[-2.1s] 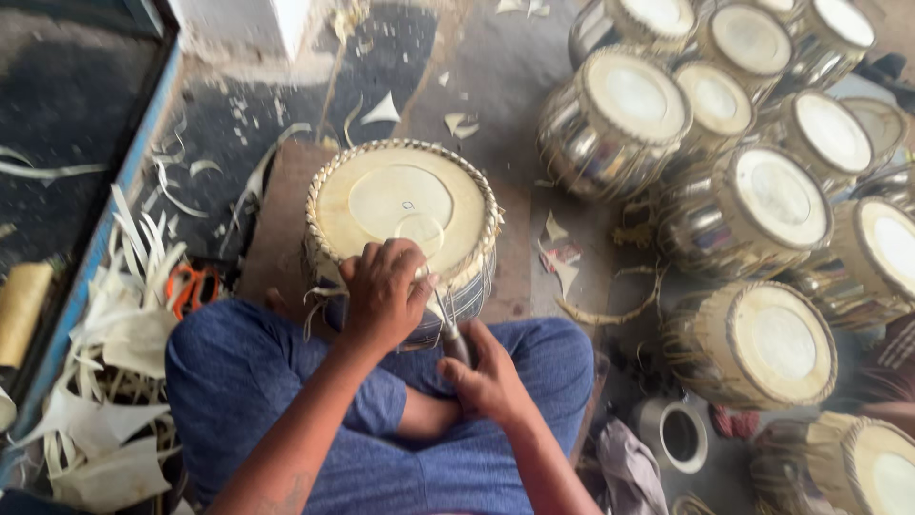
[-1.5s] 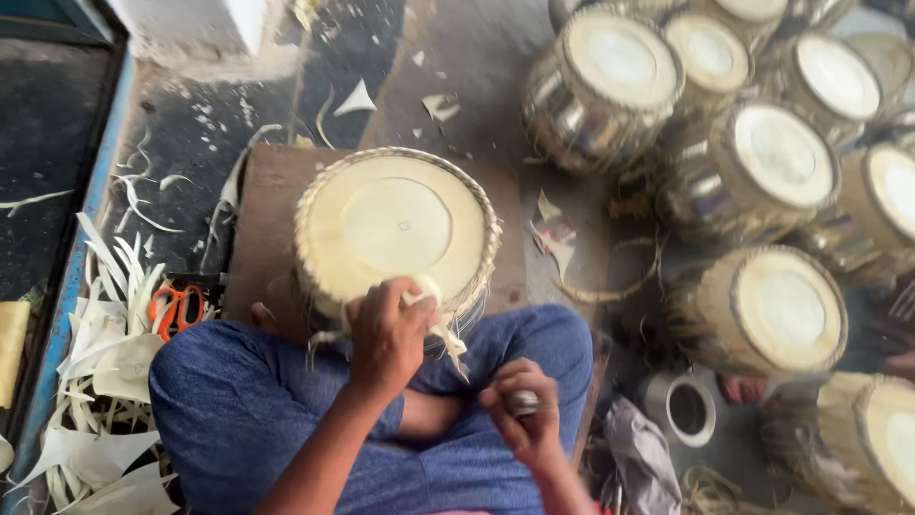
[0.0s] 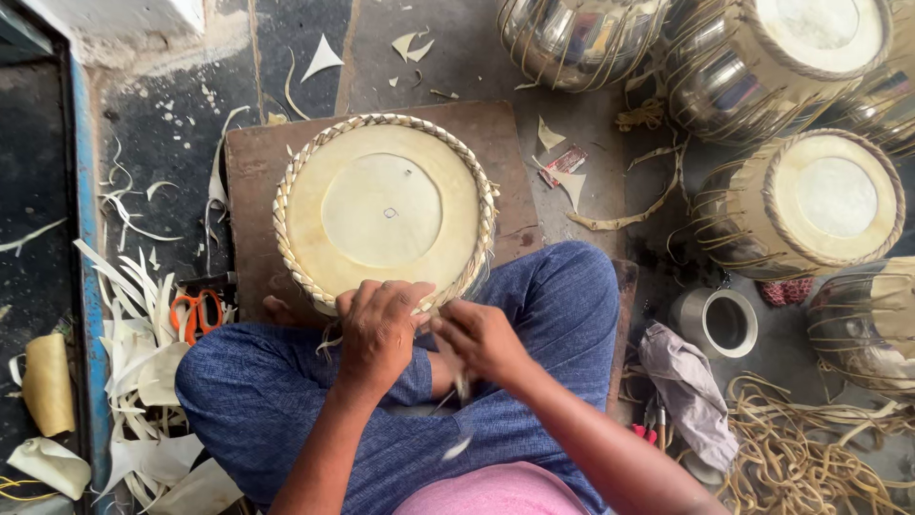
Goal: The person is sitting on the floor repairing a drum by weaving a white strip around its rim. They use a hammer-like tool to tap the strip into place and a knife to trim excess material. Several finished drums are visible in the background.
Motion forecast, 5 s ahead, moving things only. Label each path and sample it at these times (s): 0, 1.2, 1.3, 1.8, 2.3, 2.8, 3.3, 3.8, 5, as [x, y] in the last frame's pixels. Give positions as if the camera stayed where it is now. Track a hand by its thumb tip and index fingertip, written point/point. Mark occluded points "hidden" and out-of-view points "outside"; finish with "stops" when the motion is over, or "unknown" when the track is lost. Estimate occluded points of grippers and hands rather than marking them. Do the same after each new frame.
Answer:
tabla drum with braided rim and blue center mark: [386, 217] [348, 222] [352, 223] [382, 228] stops
awl with brown wooden handle: hidden [715, 322] [765, 326] [833, 306] [488, 198] [392, 206] [361, 233] [423, 263] [397, 255]
white rawhide weaving strip: [457, 375] [443, 339] [443, 339] [443, 339] [443, 339] [443, 339] [443, 339] [443, 339] [406, 378]
left hand: [426, 312]/[430, 282] [372, 319]/[361, 299] [369, 320]/[358, 300] [397, 290]/[391, 282] [389, 289]/[386, 273] [380, 275]/[377, 261] [370, 277]/[368, 265] [381, 287]/[378, 274] [389, 348]/[399, 347]
right hand: [433, 325]/[445, 327] [713, 348]/[714, 324] [764, 342]/[788, 323] [765, 284]/[789, 276] [508, 156]/[521, 126] [407, 148]/[397, 168] [331, 189]/[336, 213] [415, 197]/[405, 199] [420, 405]/[415, 405]

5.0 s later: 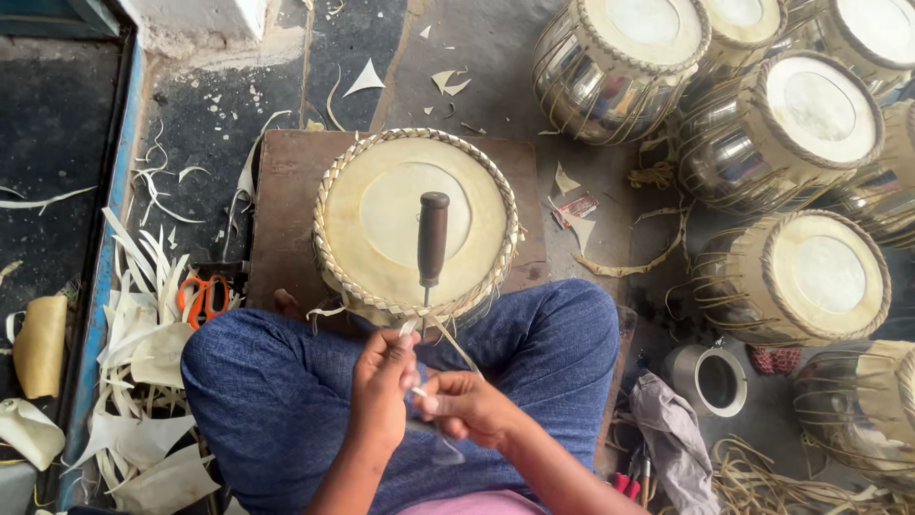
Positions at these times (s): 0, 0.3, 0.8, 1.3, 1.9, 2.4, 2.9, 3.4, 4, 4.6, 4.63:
awl with brown wooden handle: [432, 249] [432, 249] [432, 249] [432, 249] [432, 249] [432, 249] [436, 242] [522, 44] hidden hidden hidden
white rawhide weaving strip: [415, 375] [408, 374] [408, 368] [414, 362] [416, 358] [416, 352] [422, 351] [456, 338] [473, 369] [496, 340] [495, 349]
left hand: [405, 340]/[414, 341] [392, 349]/[414, 337] [428, 369]/[435, 346] [408, 343]/[410, 336] [409, 335]/[408, 336] [410, 335]/[410, 331] [418, 327]/[410, 296] [420, 332]/[448, 325] [426, 326]/[429, 301] [441, 318]/[429, 301] [439, 316]/[429, 302]
right hand: [425, 403]/[420, 403] [463, 380]/[464, 375] [442, 357]/[438, 339] [451, 351]/[453, 337] [448, 368]/[444, 357] [444, 374]/[438, 363] [447, 246]/[476, 207] [512, 79]/[524, 24] [496, 375]/[506, 372] [450, 315]/[447, 294] [447, 311]/[444, 295]

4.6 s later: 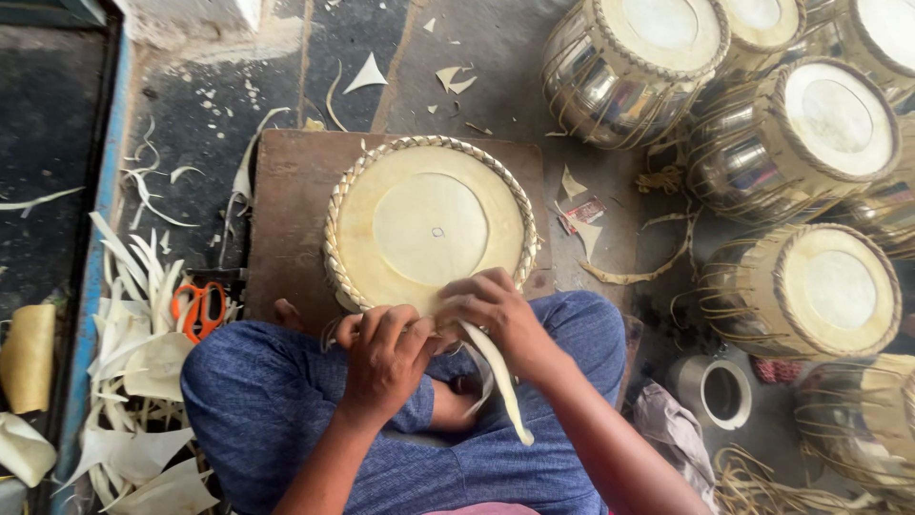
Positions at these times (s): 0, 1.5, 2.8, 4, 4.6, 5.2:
tabla drum with braided rim and blue center mark: [430, 236] [415, 236] [414, 215] [429, 250] [427, 267] [427, 267]
awl with brown wooden handle: hidden [730, 381] [394, 206] [417, 280] stops
white rawhide weaving strip: [500, 372] [458, 360] [458, 360] [462, 395] [438, 404] [419, 396]
left hand: [442, 338]/[431, 324] [411, 319]/[406, 312] [430, 290]/[416, 293] [420, 301]/[411, 307] [423, 372]/[426, 377] [455, 396]/[455, 383]
right hand: [451, 334]/[448, 317] [713, 379]/[745, 379] [400, 208]/[398, 225] [453, 362]/[466, 360] [454, 419]/[450, 429] [454, 402]/[446, 389]

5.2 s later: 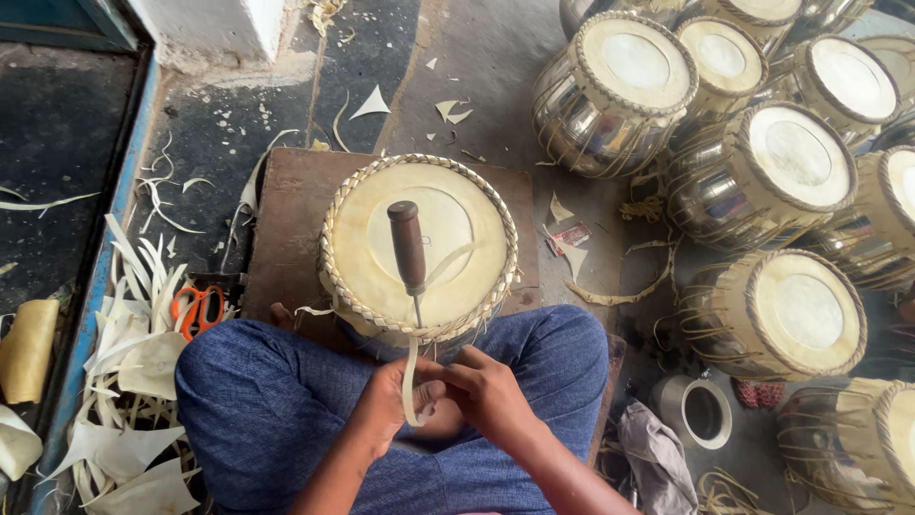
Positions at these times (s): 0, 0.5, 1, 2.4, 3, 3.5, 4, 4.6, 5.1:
tabla drum with braided rim and blue center mark: [417, 255] [417, 255] [417, 255] [439, 245] [419, 239] [437, 243] [437, 245] [425, 244] [426, 244]
awl with brown wooden handle: [410, 257] [410, 257] [422, 249] [435, 246] [505, 354] [493, 366] [480, 378] [480, 378] [475, 391]
white rawhide weaving strip: [410, 386] [403, 375] [412, 372] [428, 367] [442, 289] [452, 285] [465, 272] [468, 289] [441, 240]
left hand: [444, 387]/[446, 377] [423, 380]/[428, 367] [412, 356]/[414, 351] [417, 339]/[448, 323] [427, 340]/[430, 317] [435, 342]/[436, 322] [450, 343]/[436, 333] [446, 344]/[444, 331] [454, 345]/[459, 314]
right hand: [443, 391]/[436, 377] [442, 374]/[438, 360] [400, 239]/[416, 194] [423, 240]/[443, 199] [505, 391]/[498, 341] [458, 340]/[467, 322] [455, 335]/[455, 309] [495, 272]/[491, 272] [468, 423]/[463, 400]

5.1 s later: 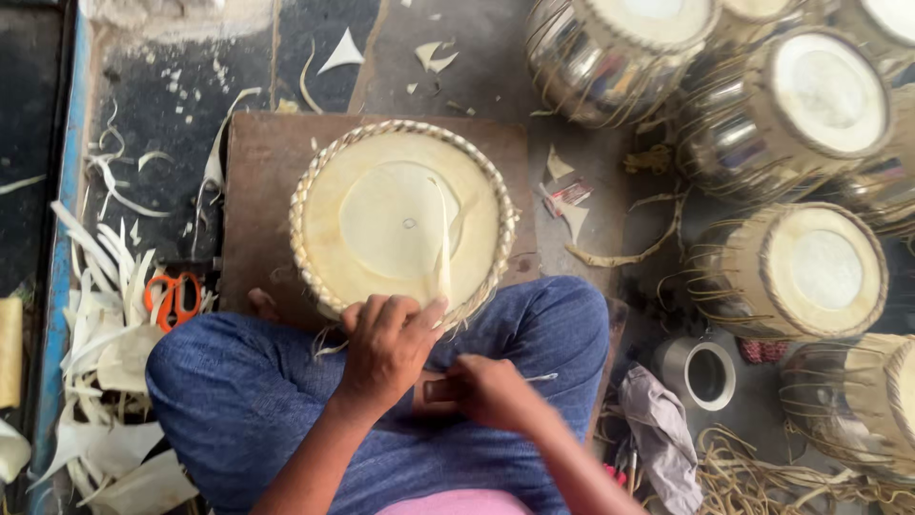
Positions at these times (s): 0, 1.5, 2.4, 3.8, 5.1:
tabla drum with braided rim and blue center mark: [402, 232] [404, 219] [400, 220] [390, 208] [353, 243]
awl with brown wooden handle: [465, 386] [335, 129] [463, 226] [482, 321] [471, 382]
white rawhide weaving strip: [442, 257] [442, 257] [442, 257] [442, 257] [413, 256]
left hand: [441, 331]/[445, 300] [445, 325]/[433, 301] [441, 329]/[431, 316] [441, 312]/[432, 299] [385, 276]/[379, 266]
right hand: [459, 398]/[454, 374] [370, 192]/[371, 161] [519, 257]/[577, 239] [530, 389]/[503, 336] [444, 411]/[440, 366]

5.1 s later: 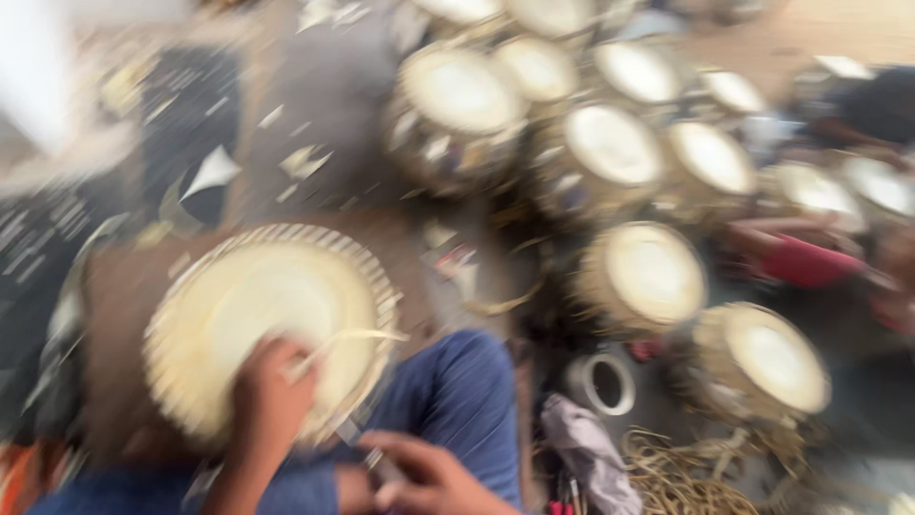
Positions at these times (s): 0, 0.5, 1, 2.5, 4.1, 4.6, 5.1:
tabla drum with braided rim and blue center mark: [272, 343] [271, 329] [271, 317] [303, 322] [303, 324] [346, 308] [388, 292]
white rawhide weaving strip: [336, 343] [334, 366] [333, 384] [339, 360] [351, 346] hidden hidden
right hand: [384, 497]/[373, 450] [378, 399]/[370, 414] [382, 442]/[377, 426] [378, 502]/[368, 440] [387, 503]/[374, 440] unknown

